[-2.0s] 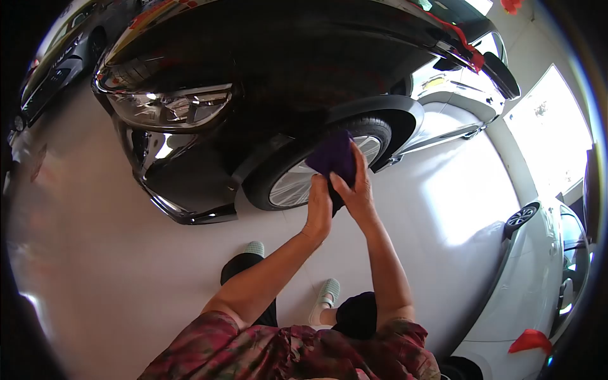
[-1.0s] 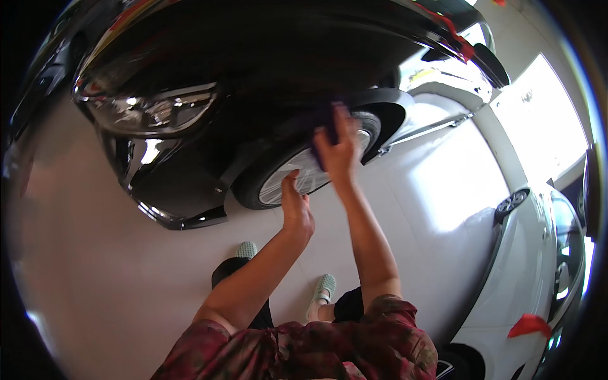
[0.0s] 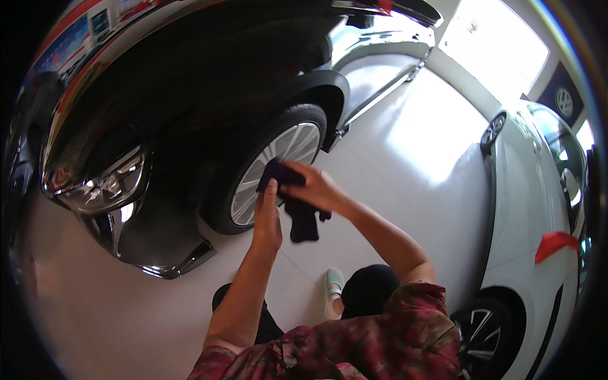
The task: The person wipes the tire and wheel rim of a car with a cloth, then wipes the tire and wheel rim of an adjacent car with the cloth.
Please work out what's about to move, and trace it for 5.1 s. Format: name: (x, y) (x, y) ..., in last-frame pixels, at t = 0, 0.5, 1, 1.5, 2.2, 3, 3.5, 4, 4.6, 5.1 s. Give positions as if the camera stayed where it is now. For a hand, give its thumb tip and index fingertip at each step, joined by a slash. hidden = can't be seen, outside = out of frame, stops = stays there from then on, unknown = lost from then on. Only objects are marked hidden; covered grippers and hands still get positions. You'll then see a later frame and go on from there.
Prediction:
purple cloth: (293, 195) (293, 221) (311, 203) (335, 228) (310, 209) (292, 209) (254, 159) (279, 139) (273, 143) (278, 144)
left hand: (270, 182)/(274, 179) (271, 186)/(282, 189) (280, 186)/(273, 189) (313, 252)/(308, 218) (305, 211)/(299, 190) (296, 199)/(288, 192) (260, 147)/(241, 141) (292, 128)/(275, 111) (290, 129)/(269, 115) (277, 151)/(264, 134)
right hand: (285, 190)/(285, 162) (305, 218)/(299, 216) (339, 191)/(341, 189) (330, 212)/(330, 208) (326, 192)/(334, 173) (292, 209)/(303, 180) (278, 263)/(264, 252) (286, 277)/(285, 274) (294, 289)/(296, 287) (290, 289)/(287, 286)

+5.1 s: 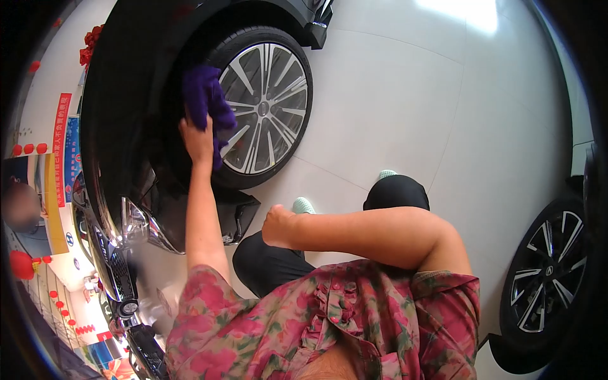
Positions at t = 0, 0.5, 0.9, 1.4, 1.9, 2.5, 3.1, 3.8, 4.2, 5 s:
purple cloth: (209, 104) (222, 183) (217, 173) (218, 171) (257, 200) (245, 168) (273, 183) (220, 166) (240, 190) (225, 162)
left hand: (209, 113)/(191, 108) (195, 186)/(205, 174) (199, 172)/(195, 167) (224, 164)/(201, 170) (252, 198)/(251, 195) (224, 165)/(229, 158) (259, 178)/(261, 176) (201, 167)/(200, 161) (222, 178)/(222, 178) (225, 153)/(220, 145)
right hand: (283, 236)/(281, 232) (294, 233)/(291, 230) (299, 236)/(295, 230) (302, 234)/(297, 229) (299, 234)/(295, 228) (296, 240)/(287, 229) (295, 233)/(292, 225) (291, 221)/(289, 217) (298, 228)/(291, 215) (243, 156)/(237, 138)

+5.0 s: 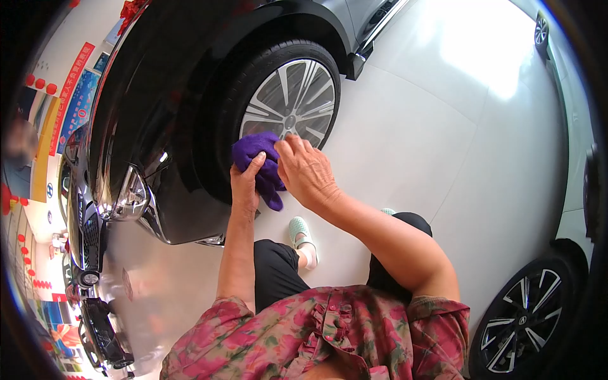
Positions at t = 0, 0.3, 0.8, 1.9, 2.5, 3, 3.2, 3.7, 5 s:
purple cloth: (260, 163) (267, 158) (292, 169) (299, 157) (296, 162) (290, 163) (279, 171) (291, 161) (245, 96)
left hand: (262, 154)/(257, 146) (263, 161)/(257, 144) (287, 188)/(277, 144) (307, 180)/(281, 141) (305, 183)/(296, 157) (288, 180)/(287, 171) (258, 153)/(266, 149) (264, 160)/(258, 145) (335, 221)/(336, 211)
right hand: (283, 163)/(282, 144) (277, 165)/(288, 147) (278, 142)/(299, 147) (302, 120)/(301, 120) (283, 139)/(285, 124) (294, 135)/(298, 121) (283, 142)/(289, 105) (294, 126)/(295, 120) (229, 111)/(215, 98)

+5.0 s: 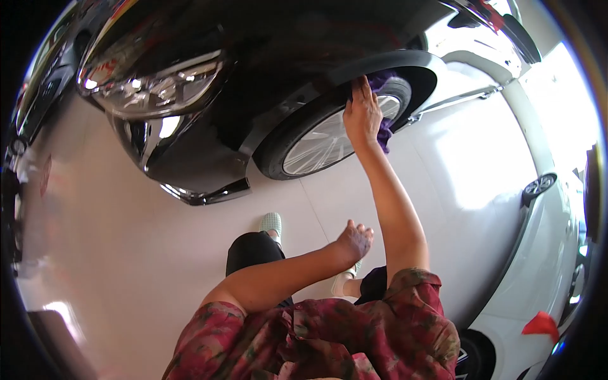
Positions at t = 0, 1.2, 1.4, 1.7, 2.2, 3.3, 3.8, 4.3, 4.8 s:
purple cloth: (382, 106) (379, 114) (381, 114) (323, 137) (279, 151) (297, 174) (292, 156) (328, 166) (305, 149)
left hand: (361, 247)/(363, 239) (358, 265)/(365, 257) (357, 271)/(365, 261) (361, 277)/(365, 269) (369, 260)/(378, 263) (351, 275)/(356, 276) (349, 293)/(356, 284) (342, 297)/(341, 293) (355, 288)/(357, 282)
right hand: (352, 100)/(353, 78) (403, 81)/(410, 72) (399, 78)/(402, 68) (335, 111)/(328, 93) (278, 166)/(262, 158) (295, 183)/(288, 172) (282, 170)/(277, 161) (337, 153)/(344, 144) (299, 139)/(288, 132)

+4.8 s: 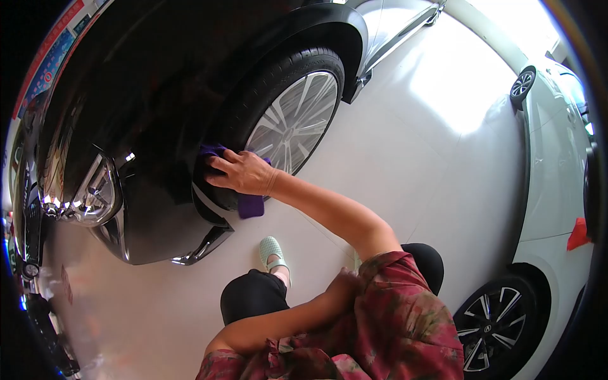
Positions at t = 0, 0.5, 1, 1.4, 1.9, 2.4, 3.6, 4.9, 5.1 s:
purple cloth: (237, 182) (316, 91) (267, 164) (333, 80) (296, 178) (376, 290) (500, 350) (475, 356) (460, 359)
left hand: (360, 293)/(361, 285) (354, 285)/(357, 277) (360, 285)/(363, 275) (363, 281)/(363, 274) (363, 283)/(360, 273) (325, 286)/(316, 279) (356, 253)/(342, 250) (440, 252)/(437, 250) (454, 266)/(448, 261)
right hand: (228, 176)/(211, 176) (325, 51)/(325, 39) (254, 117)/(236, 106) (333, 61)/(335, 42) (290, 159)/(270, 137) (366, 270)/(352, 259) (517, 342)/(532, 338) (473, 360)/(481, 355) (478, 353)/(479, 353)

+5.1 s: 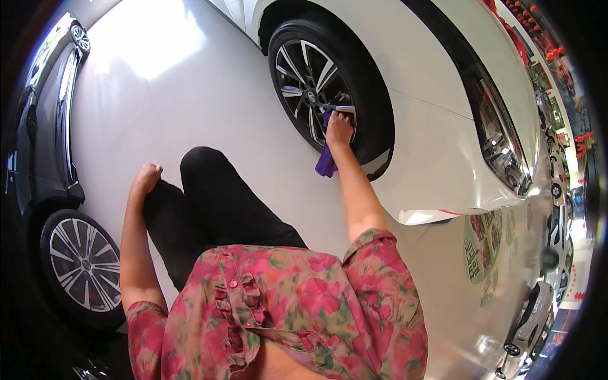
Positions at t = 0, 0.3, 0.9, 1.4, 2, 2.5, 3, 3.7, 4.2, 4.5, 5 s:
purple cloth: (328, 147) (329, 142) (322, 134) (334, 152) (329, 147) (325, 138) (316, 130) (314, 127) (316, 77) (310, 75) (291, 57)
left hand: (158, 171)/(154, 177) (165, 165)/(161, 174) (180, 158)/(176, 162) (174, 162)/(170, 165) (233, 121)/(230, 123) (237, 119)/(234, 120) (222, 123)/(221, 120) (221, 121)/(220, 118) (221, 122)/(220, 118) (223, 123)/(222, 119) (218, 117)/(217, 114)
right hand: (334, 118)/(335, 116) (335, 120)/(337, 119) (334, 118)/(335, 117) (337, 123)/(340, 119) (335, 122)/(336, 118) (333, 120)/(336, 117) (330, 111)/(326, 97) (323, 112)/(323, 103) (333, 66)/(327, 39) (321, 51)/(310, 26) (292, 30)/(281, 19)

